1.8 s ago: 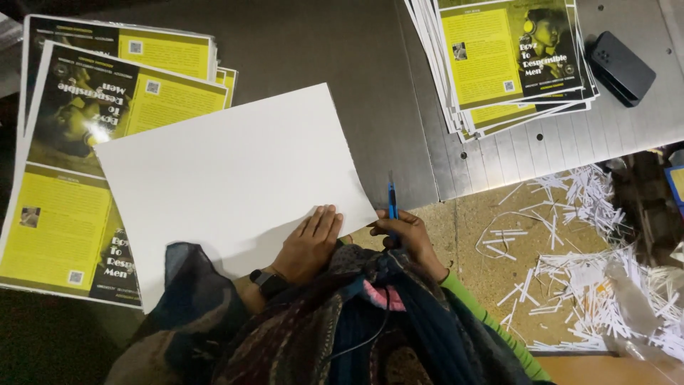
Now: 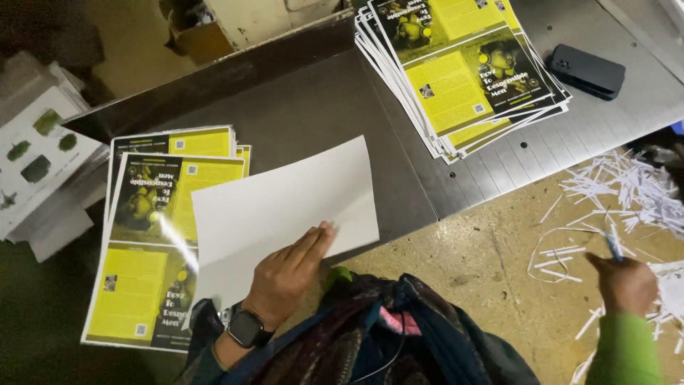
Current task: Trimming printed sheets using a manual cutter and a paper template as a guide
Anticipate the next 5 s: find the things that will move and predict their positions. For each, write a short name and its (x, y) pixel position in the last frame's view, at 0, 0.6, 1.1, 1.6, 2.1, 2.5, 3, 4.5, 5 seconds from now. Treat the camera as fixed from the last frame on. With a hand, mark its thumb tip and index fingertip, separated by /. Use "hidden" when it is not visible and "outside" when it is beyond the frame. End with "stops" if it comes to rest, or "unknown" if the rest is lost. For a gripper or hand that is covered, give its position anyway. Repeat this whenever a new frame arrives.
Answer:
blue utility knife: (613, 244) (600, 214) (583, 175) (556, 122) (561, 121) (554, 131) (543, 138) (368, 159) (320, 127)
yellow and black printed sheet with white back: (283, 219) (287, 177) (333, 178) (392, 193) (397, 198) (411, 196) (269, 169) (253, 195) (251, 202)
left hand: (306, 249)/(332, 231) (255, 171)/(233, 211) (296, 153)/(290, 181) (327, 228)/(328, 188) (267, 208)/(267, 186) (290, 219)/(299, 206) (134, 200)/(112, 180) (311, 165)/(304, 137) (300, 170)/(304, 127)

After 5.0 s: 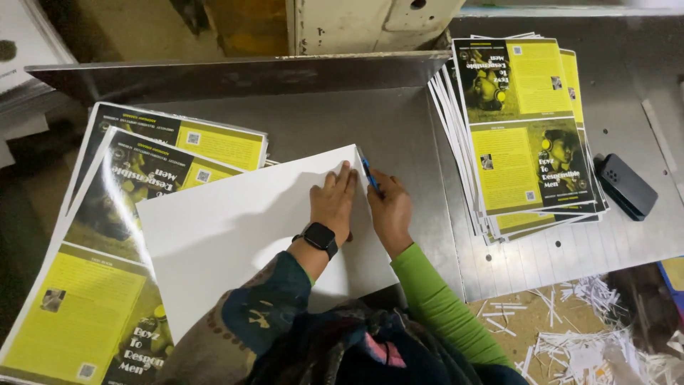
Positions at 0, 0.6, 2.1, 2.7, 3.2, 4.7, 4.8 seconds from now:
blue utility knife: (370, 174) (369, 175) (377, 194) (388, 231) (400, 261) (420, 317) (433, 314)
left hand: (337, 220)/(355, 172) (337, 219)/(354, 172) (334, 220)/(354, 174) (337, 228)/(354, 174) (351, 238)/(355, 175) (365, 243)/(353, 177) (363, 248)/(364, 200)
right hand: (370, 190)/(369, 173) (370, 187)/(367, 169) (380, 211)/(375, 193) (393, 246)/(388, 228) (404, 275)/(397, 257) (424, 338)/(422, 315) (433, 334)/(440, 311)

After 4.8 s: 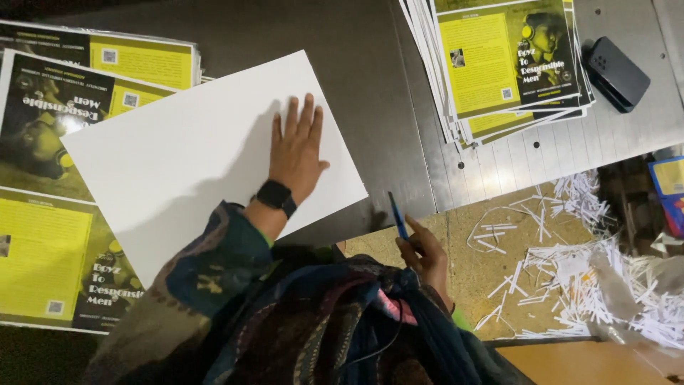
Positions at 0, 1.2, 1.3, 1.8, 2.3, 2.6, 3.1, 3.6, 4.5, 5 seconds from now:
blue utility knife: (400, 221) (401, 210) (400, 210) (386, 209) (376, 204) (375, 168) (392, 102) (544, 173) (428, 216) (407, 208)
yellow and black printed sheet with white back: (212, 166) (230, 179) (231, 180) (233, 179) (232, 195) (240, 197) (261, 223) (251, 189) (235, 151) (233, 146)
left hand: (325, 164)/(319, 110) (328, 231)/(313, 194) (333, 229)/(314, 192) (334, 227)/(341, 212) (346, 234)/(347, 241) (349, 250)/(355, 260) (352, 298)/(358, 290) (352, 243)/(354, 236) (351, 209)/(364, 194) (310, 173)/(326, 158)
right hand: (399, 240)/(406, 218) (387, 228)/(383, 205) (385, 225)/(382, 202) (368, 213)/(367, 217) (358, 217)/(361, 219) (354, 185)/(358, 187) (373, 119)/(376, 125) (514, 174)/(511, 172) (427, 233)/(430, 218) (407, 222)/(410, 217)

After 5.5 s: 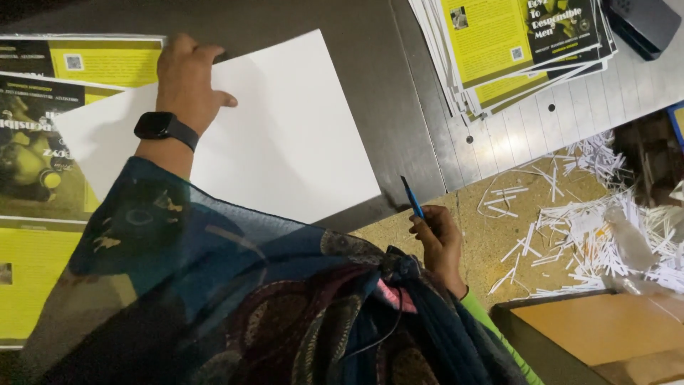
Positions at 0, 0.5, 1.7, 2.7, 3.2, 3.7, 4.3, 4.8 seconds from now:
blue utility knife: (414, 202) (379, 194) (371, 197) (377, 200) (388, 204) (433, 208) (498, 234) (619, 278)
yellow and black printed sheet with white back: (227, 155) hidden (249, 89) (249, 89) (249, 89) (246, 95) (272, 97) (272, 97)
right hand: (416, 220)/(421, 213) (385, 200)/(382, 190) (388, 201)/(379, 195) (396, 207)/(391, 203) (406, 211)/(404, 206) (445, 219)/(440, 212) (487, 248)/(480, 244) (578, 281)/(581, 269)

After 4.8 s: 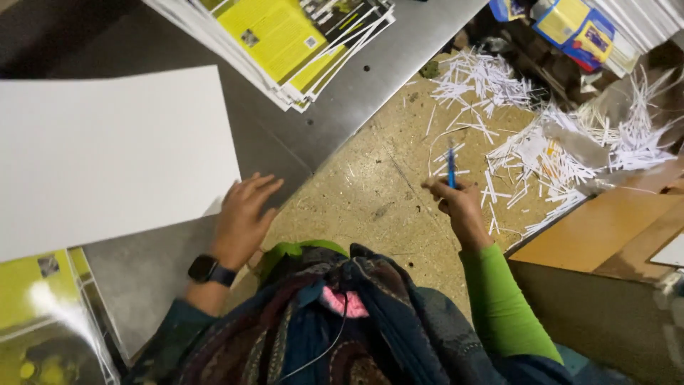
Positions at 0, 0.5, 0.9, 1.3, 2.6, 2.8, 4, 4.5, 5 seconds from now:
blue utility knife: (451, 169) (465, 165) (508, 158) (501, 153) (252, 145) (282, 147) (380, 161) (385, 154) (397, 142)
yellow and black printed sheet with white back: (91, 166) (91, 166) (91, 166) (91, 166) (121, 150) (140, 143) (247, 88) (235, 106) (211, 67)
left hand: (269, 214)/(283, 181) (207, 236)/(201, 206) (192, 238)/(191, 213) (183, 246)/(180, 221) (185, 234)/(184, 222) (147, 243)/(146, 239) (6, 238)/outside (125, 239)/(150, 198) (28, 212)/(24, 184)
right hand: (422, 188)/(426, 177) (448, 190)/(443, 165) (480, 169)/(483, 176) (478, 164)/(469, 158) (240, 173)/(250, 164) (264, 176)/(273, 169) (354, 179)/(369, 180) (359, 175)/(363, 172) (372, 150)/(352, 156)

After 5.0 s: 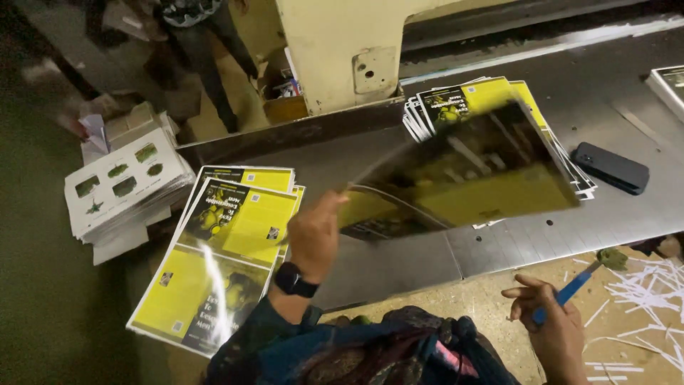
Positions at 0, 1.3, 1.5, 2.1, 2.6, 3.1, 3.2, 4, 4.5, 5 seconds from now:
blue utility knife: (570, 290) (573, 272) (584, 244) (544, 270) (550, 280) (569, 285) (573, 286) (594, 288) (613, 275) (569, 198)
yellow and black printed sheet with white back: (460, 176) (403, 219) (403, 242) (389, 265) (396, 267) (425, 256) (433, 249) (469, 217) (533, 167) (502, 133)
left hand: (339, 202)/(348, 190) (335, 215)/(336, 196) (348, 214)/(360, 198) (403, 226)/(402, 181) (396, 165)/(401, 168) (299, 176)/(293, 166) (290, 189)/(281, 180) (265, 245)/(247, 219) (284, 259)/(252, 235) (273, 264)/(269, 251)
right hand: (541, 284)/(517, 280) (542, 264)/(542, 247) (541, 246)/(574, 208) (513, 273)/(511, 271) (514, 284)/(509, 280) (529, 285)/(526, 283) (534, 286)/(531, 284) (553, 282)/(553, 283) (573, 258)/(574, 261) (539, 196)/(546, 200)

